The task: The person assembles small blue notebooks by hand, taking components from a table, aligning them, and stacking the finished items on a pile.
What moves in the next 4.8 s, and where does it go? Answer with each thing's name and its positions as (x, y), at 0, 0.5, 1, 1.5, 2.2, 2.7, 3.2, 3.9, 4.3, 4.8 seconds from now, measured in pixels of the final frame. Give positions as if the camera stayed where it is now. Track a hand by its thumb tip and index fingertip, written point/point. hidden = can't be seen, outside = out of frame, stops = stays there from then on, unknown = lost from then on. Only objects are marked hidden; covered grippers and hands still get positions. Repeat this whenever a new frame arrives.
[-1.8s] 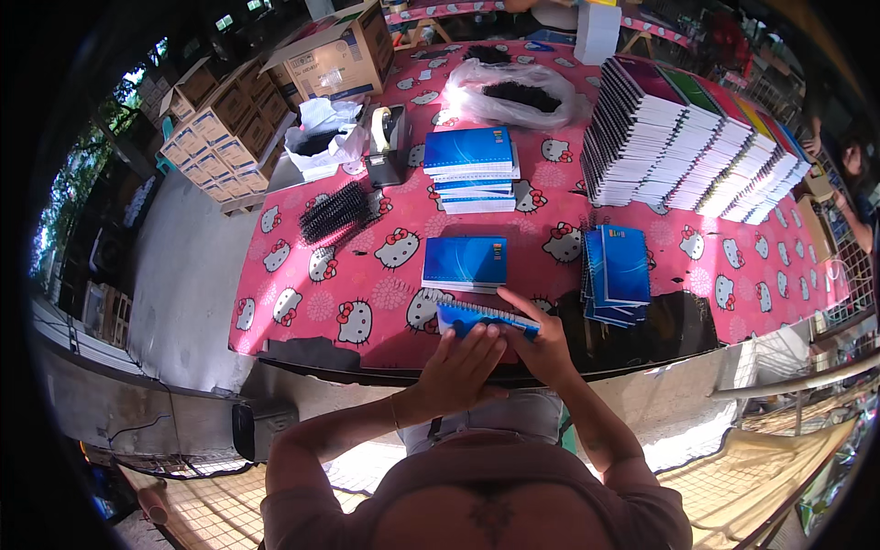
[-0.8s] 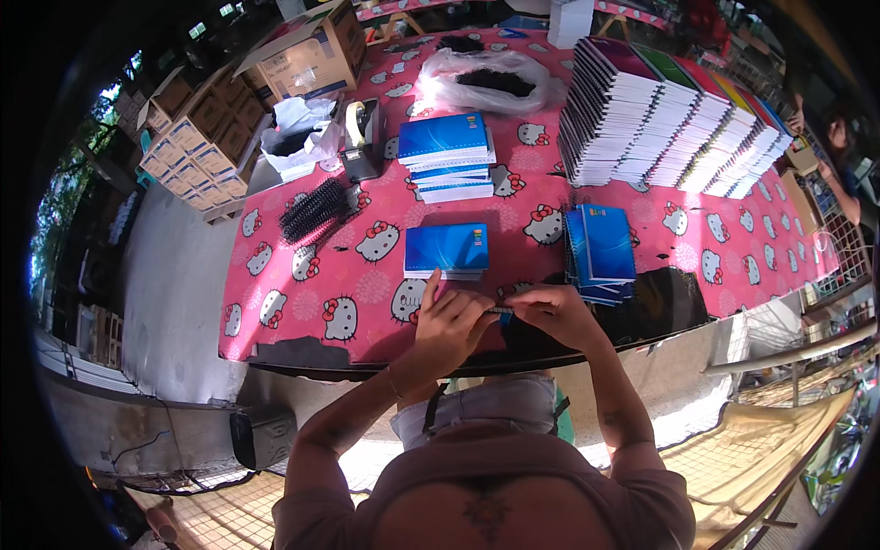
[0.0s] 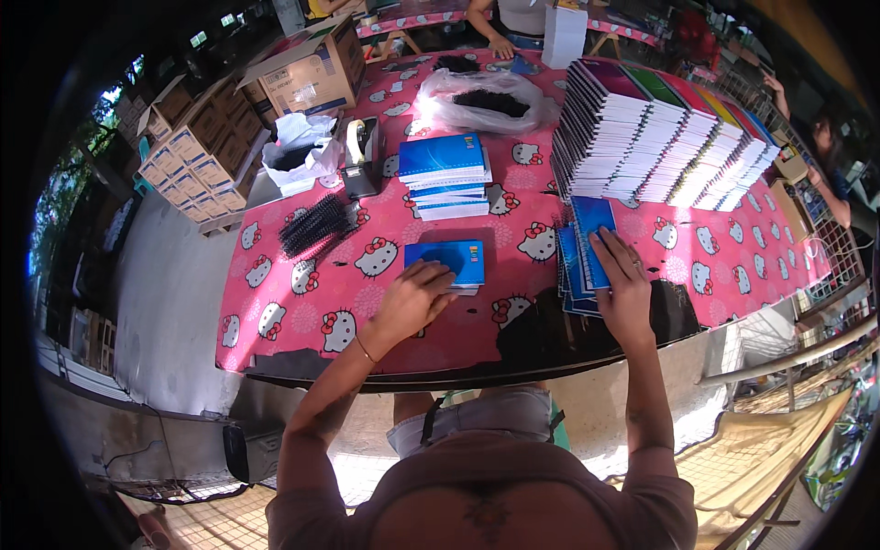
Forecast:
small blue notebook: (444, 261) (480, 326) (474, 321) (475, 321) (472, 323) (471, 328) (477, 331) (470, 322) (477, 327) (479, 328)
black spiral coil: hidden hidden (332, 238) (397, 313) (407, 305) (408, 307) (423, 310) (425, 307) (441, 313) (453, 315)
left hand: (449, 292)/(455, 272) (439, 291)/(440, 276) (359, 245)/(356, 242) (419, 322)/(419, 308) (444, 323)/(435, 286) (444, 322)/(435, 289) (471, 359)/(446, 308) (489, 362)/(470, 312) (498, 361)/(484, 311) (496, 342)/(489, 306)
right hand: (573, 292)/(589, 245) (492, 330)/(498, 301) (486, 328)/(478, 311) (487, 329)/(477, 313) (484, 329)/(478, 312) (482, 331)/(479, 313) (480, 332)/(474, 312) (481, 335)/(471, 311) (481, 345)/(471, 323) (481, 342)/(478, 323)

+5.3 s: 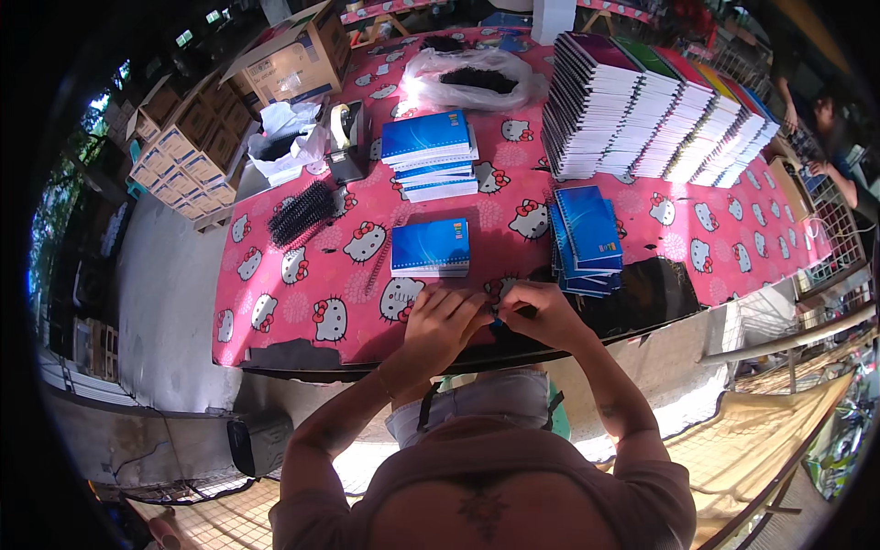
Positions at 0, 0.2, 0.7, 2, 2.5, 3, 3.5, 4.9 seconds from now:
small blue notebook: (470, 315) (475, 308) (591, 224) stops
small blue notebook: (429, 245) (429, 245) (433, 246) (430, 237) (418, 235) (432, 239) (427, 240) (461, 297)
black spiral coil: (488, 309) (484, 294) (571, 229) stops
black spiral coil: (375, 271) (375, 271) (375, 271) (375, 271) (375, 271) (375, 271) (375, 271) (381, 238)
left hand: (486, 320)/(483, 301) (481, 313)/(478, 292) (430, 281)/(436, 262) (441, 261)/(441, 244) (426, 259)/(430, 238) (432, 271)/(436, 247) (436, 271)/(442, 255) (382, 241)/(380, 229)
right hand: (503, 314)/(505, 306) (504, 298)/(512, 278) (596, 235)/(621, 195) (472, 274)/(476, 244) (555, 379)/(545, 298) outside (486, 367)/(470, 362) (472, 301)/(470, 280)

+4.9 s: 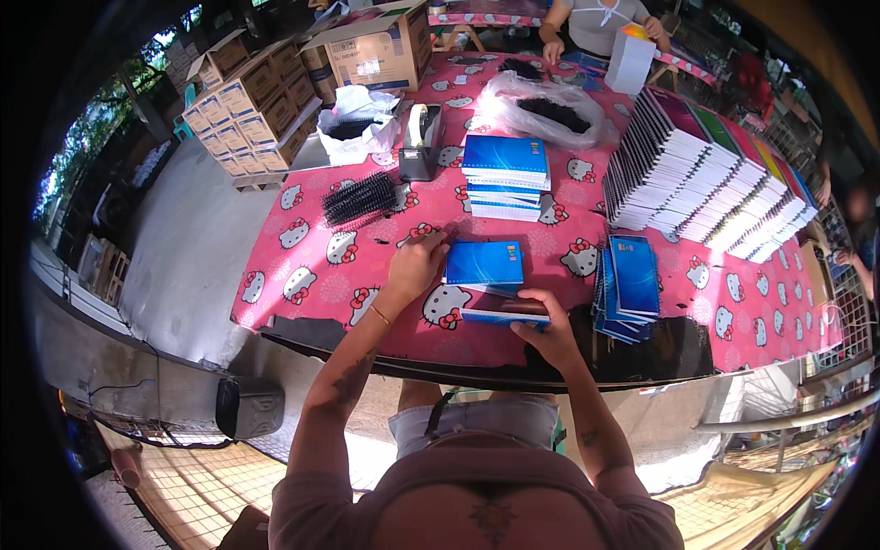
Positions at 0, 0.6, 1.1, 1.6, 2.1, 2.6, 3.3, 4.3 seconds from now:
small blue notebook: (505, 315) (505, 313) (504, 315) (507, 329) (520, 327) (518, 331) (514, 331) (507, 333)
black spiral coil: (439, 241) (435, 282) (442, 297) (455, 308) (470, 299) (469, 291) (477, 304) (493, 323)
left hand: (438, 244)/(438, 232) (437, 285)/(442, 268) (456, 305)/(454, 291) (476, 324)/(473, 298) (490, 322)/(484, 298) (507, 336)/(490, 278) (524, 360)/(505, 298) (506, 336)/(501, 316)
right hand: (516, 322)/(518, 301) (512, 323)/(509, 305) (513, 325)/(509, 310) (518, 333)/(514, 317) (527, 333)/(526, 316) (524, 335)/(525, 316) (518, 336)/(517, 313) (507, 341)/(504, 323)

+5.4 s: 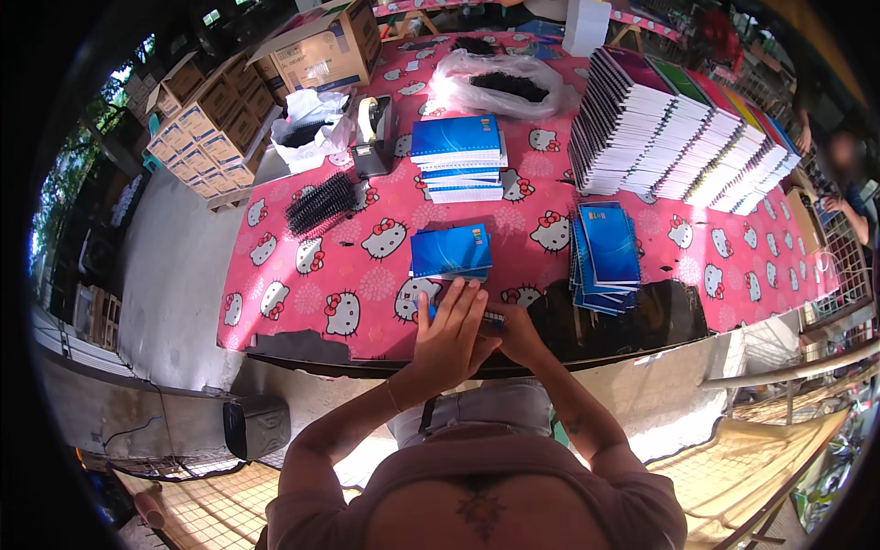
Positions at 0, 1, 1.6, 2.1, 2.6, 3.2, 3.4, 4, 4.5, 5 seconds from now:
small blue notebook: (467, 318) (521, 294) (597, 238) (606, 259) (608, 312) hidden hidden hidden hidden hidden
stack of blue spiral notebooks: (605, 264) (605, 264) (597, 259) (606, 274) (630, 301) (626, 329) (620, 331) (626, 327) (612, 327) (600, 246)
black spiral coil: (465, 311) (533, 292) (575, 241) hidden hidden hidden hidden hidden hidden hidden
left hand: (495, 343)/(486, 303) (509, 301)/(530, 282) (576, 240)/(563, 234) (602, 244)/(598, 232) (603, 307)/(620, 257) (605, 267)/(642, 276) (612, 259)/(645, 286) (631, 390)/(660, 328) (618, 257)/(630, 266) (586, 239)/(584, 221)
right hand: (477, 331)/(471, 309) (538, 311)/(538, 278) (626, 229)/(624, 242) (624, 258)/(635, 254) (604, 328)/(669, 300) (574, 355)/(675, 342) (569, 356)/(666, 348) (579, 346)/(663, 345) (575, 350)/(660, 346) (616, 215)/(597, 213)

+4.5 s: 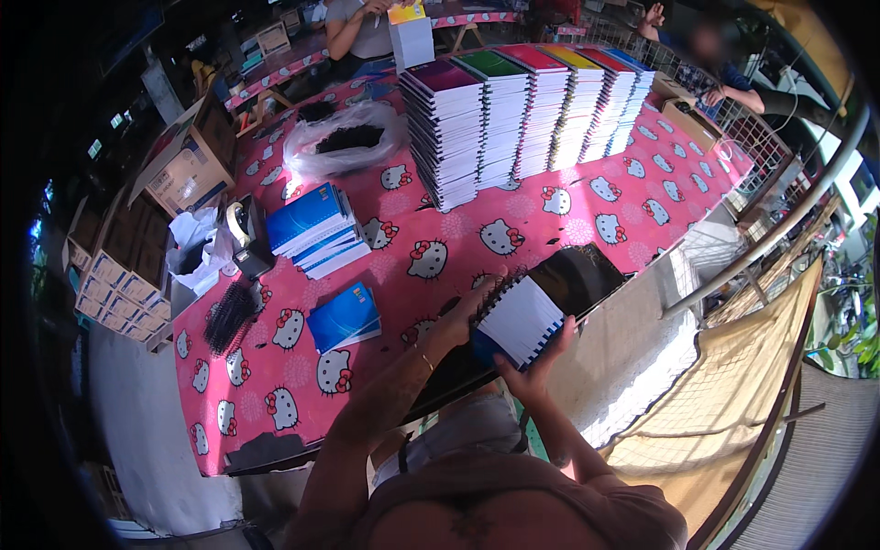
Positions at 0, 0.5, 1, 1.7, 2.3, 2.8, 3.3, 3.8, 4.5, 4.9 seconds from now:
small blue notebook: (342, 316) (342, 316) (342, 316) (348, 326) (389, 342) (389, 365) stops
stack of blue spiral notebooks: (518, 322) (476, 254) (476, 255) (468, 254) stops
black spiral coil: hidden hidden hidden hidden hidden (256, 338) (279, 352) (300, 382) (310, 398) (317, 390)
black spiral coil: hidden hidden hidden hidden hidden hidden (284, 330) (289, 358) stops
left hand: (493, 258)/(514, 259) (458, 254)/(455, 238) (460, 244)/(451, 240) (352, 359)/(353, 332) (252, 322)/(245, 314) (271, 338)/(261, 321) (289, 353)/(274, 330) (312, 377)/(297, 360) (326, 388)/(320, 378) (330, 385)/(319, 373)
right hand: (493, 357)/(575, 318) (477, 220)/(467, 225) (475, 215)/(472, 231) (394, 335)/(383, 299) (402, 343)/(406, 329) (402, 368)/(390, 350) (400, 371)/(386, 354) (391, 370)/(381, 358) stops

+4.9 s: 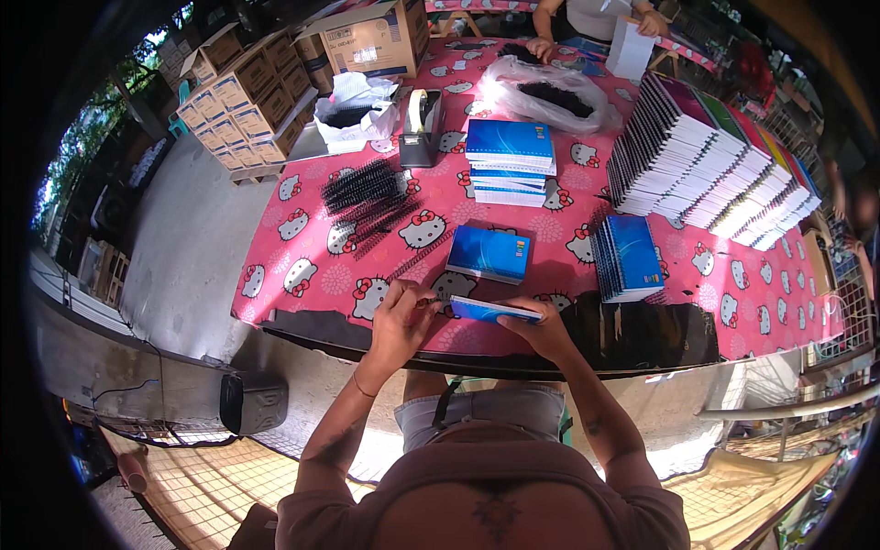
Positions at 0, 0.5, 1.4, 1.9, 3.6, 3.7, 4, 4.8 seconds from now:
small blue notebook: (496, 311) (495, 311) (492, 319) (487, 325) (495, 325) (496, 326) (493, 328) (632, 253)
black spiral coil: (422, 302) (429, 302) (431, 312) (445, 310) (506, 323) (508, 323) (506, 327) (613, 253)
left hand: (438, 305)/(435, 288) (453, 313)/(453, 290) (497, 362)/(474, 309) (502, 365)/(486, 315) (506, 333)/(509, 320) (507, 333)/(509, 319) (498, 336)/(510, 314) (612, 224)/(618, 207)
right hand: (501, 322)/(499, 310) (501, 321)/(499, 310) (499, 327)/(495, 311) (495, 332)/(491, 317) (531, 331)/(528, 320) (530, 330)/(528, 321) (522, 322)/(525, 310) (651, 251)/(663, 230)

